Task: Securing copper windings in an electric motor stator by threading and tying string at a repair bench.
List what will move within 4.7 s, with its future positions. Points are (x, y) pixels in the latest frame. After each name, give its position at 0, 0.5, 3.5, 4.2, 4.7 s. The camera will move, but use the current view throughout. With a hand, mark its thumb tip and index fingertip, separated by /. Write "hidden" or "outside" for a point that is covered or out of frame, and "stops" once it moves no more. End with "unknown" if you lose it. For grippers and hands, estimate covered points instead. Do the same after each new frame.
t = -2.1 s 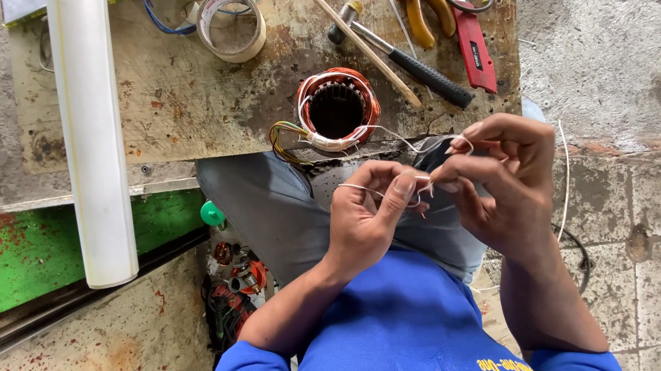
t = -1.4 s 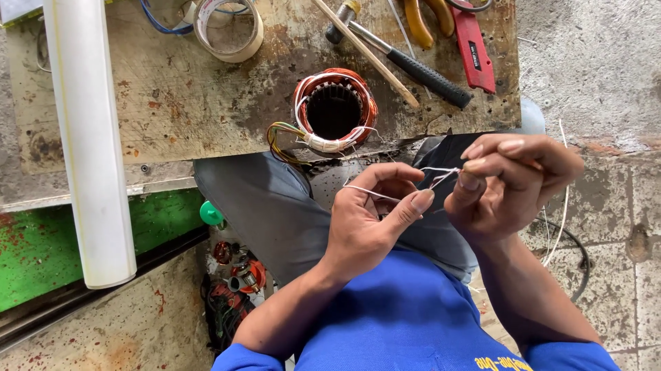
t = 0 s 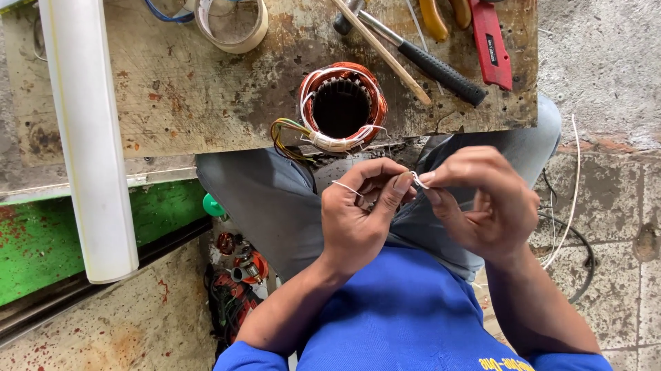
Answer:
white lacing string: (416, 179) (410, 191) (458, 153) (456, 157) (453, 158)
left hand: (408, 176)/(404, 169) (408, 180)/(406, 173) (336, 197)/(361, 195) (377, 206)/(382, 186) (369, 222)/(369, 215)
right hand: (425, 187)/(453, 160) (415, 186)/(419, 177) unknown

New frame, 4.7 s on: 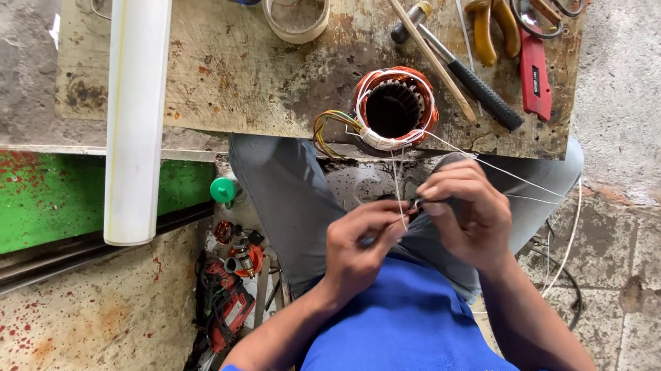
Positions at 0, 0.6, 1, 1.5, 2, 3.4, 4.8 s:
white lacing string: (506, 173) (502, 173) (500, 171) (500, 222) (475, 190) (428, 231) (428, 228)
left hand: (405, 225)/(405, 217) (390, 230)/(397, 231) (403, 179)/(397, 169) (402, 233)/(402, 234) (402, 242)/(395, 251) (415, 157)/(417, 124) (431, 216)/(447, 202)
right hand: (425, 207)/(425, 194) (425, 211)/(419, 209) (391, 207)/(404, 160) (538, 301)/(532, 267) (607, 283)/(620, 273) (426, 143)/(430, 141) (423, 229)/(424, 204)

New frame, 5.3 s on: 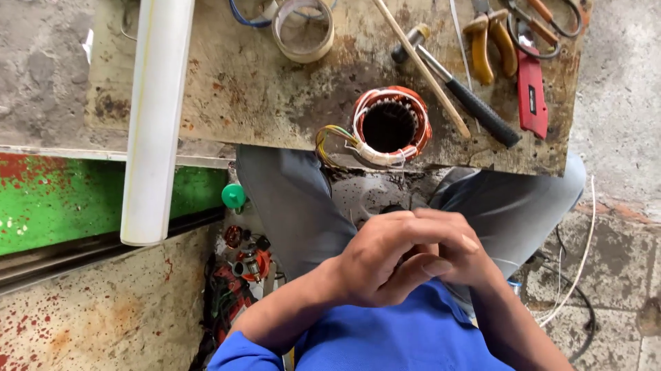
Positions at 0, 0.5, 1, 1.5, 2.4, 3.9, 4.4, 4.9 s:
motor stator with copper windings: (390, 126) (390, 126) (387, 116) stops
white lacing string: (438, 230) (455, 219) (428, 143) (413, 164) (427, 191) (457, 242) (371, 270) (374, 265)
left hand: (441, 265)/(462, 247) (394, 204)/(394, 180) (387, 164)/(359, 78) (395, 162)/(366, 77) (407, 204)/(404, 204) (271, 218)/(256, 206) (382, 148)/(389, 136) (392, 151)/(402, 140)
right hand: (413, 256)/(427, 258) (483, 198)/(486, 200) (468, 118)/(481, 118) (425, 119)/(425, 115) (423, 132)/(403, 121) (524, 231)/(538, 235) (398, 157)/(406, 152) (418, 147)/(424, 145)

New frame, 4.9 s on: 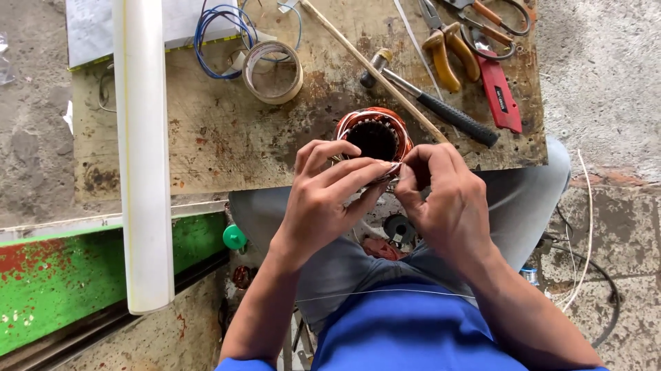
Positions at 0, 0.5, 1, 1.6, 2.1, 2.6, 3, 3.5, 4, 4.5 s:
white lacing string: (387, 292) (426, 211) (408, 208) (415, 188) (407, 194) (425, 178) (422, 180) (421, 171) (417, 174) (417, 174)
left hand: (381, 177)/(389, 166) (387, 179)/(389, 164) (390, 181)/(395, 166) (391, 183)/(402, 165) (391, 179)/(399, 157) (412, 189)/(415, 143) (402, 179)/(452, 145) (402, 183)/(416, 151) (399, 180)/(399, 165) (400, 180)/(404, 163)
right hand: (406, 167)/(411, 163) (399, 196)/(407, 188) (418, 236)/(400, 224) (406, 191)/(394, 181) (418, 210)/(408, 211) (411, 189)/(405, 184) (402, 183)/(400, 188) (394, 178)/(415, 194) (398, 180)/(402, 191) (398, 182)/(400, 191)

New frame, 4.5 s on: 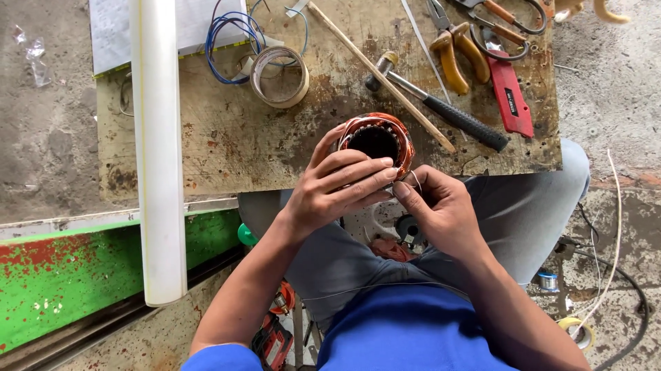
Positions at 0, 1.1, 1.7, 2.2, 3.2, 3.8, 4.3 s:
motor stator with copper windings: (374, 147) (376, 147) (376, 149) (376, 149) (381, 152) (383, 149) (384, 139)
white lacing string: (415, 180) (417, 190) (415, 193) (409, 192) (414, 189) (420, 194) (419, 196)
left hand: (395, 187)/(397, 172) (382, 180)/(397, 170) (381, 187)/(399, 174) (386, 184)/(400, 180) (409, 182)/(415, 112) (407, 225)/(453, 166) (406, 166)/(453, 130)
right hand: (396, 188)/(399, 197) (404, 192)/(408, 210) (400, 198)/(414, 216) (397, 195)/(399, 213) (401, 190)/(412, 210) (406, 192)/(415, 213) (413, 201)/(424, 226)

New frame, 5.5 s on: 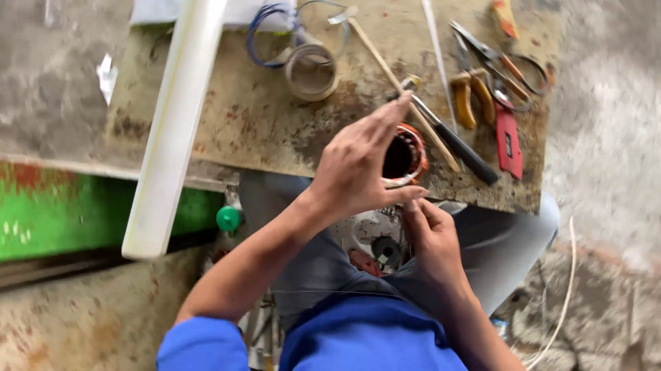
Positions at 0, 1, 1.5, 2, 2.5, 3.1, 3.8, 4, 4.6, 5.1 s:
motor stator with copper windings: (399, 155) (395, 150) (395, 150) (395, 150) (395, 150) (395, 150) (395, 150) (395, 150) (383, 147) (386, 148)
white lacing string: (411, 205) (502, 243) (476, 237) (501, 236) (507, 230) (477, 216) (461, 189) (438, 179) (422, 191) (448, 215)
bent copper wire needle: hidden hidden hidden hidden hidden hidden (405, 225) (419, 204) (430, 202) (437, 182)
left hand: (427, 191)/(407, 99) (254, 227)/(247, 217) (276, 300)/(272, 301) (379, 234)/(387, 211) (404, 272)/(434, 226) (406, 271)/(428, 209) (399, 204)/(403, 222) (389, 204)/(376, 174) (389, 186)/(379, 164) (403, 176)/(402, 169)
right hand: (410, 201)/(415, 231) (613, 317)/(592, 296) (540, 229)/(528, 228) (387, 273)/(367, 266) (439, 287)/(410, 273) (410, 268)/(394, 264) (430, 240)/(415, 243) (455, 224)/(461, 213) (456, 206)/(459, 191) (439, 186)/(442, 170)

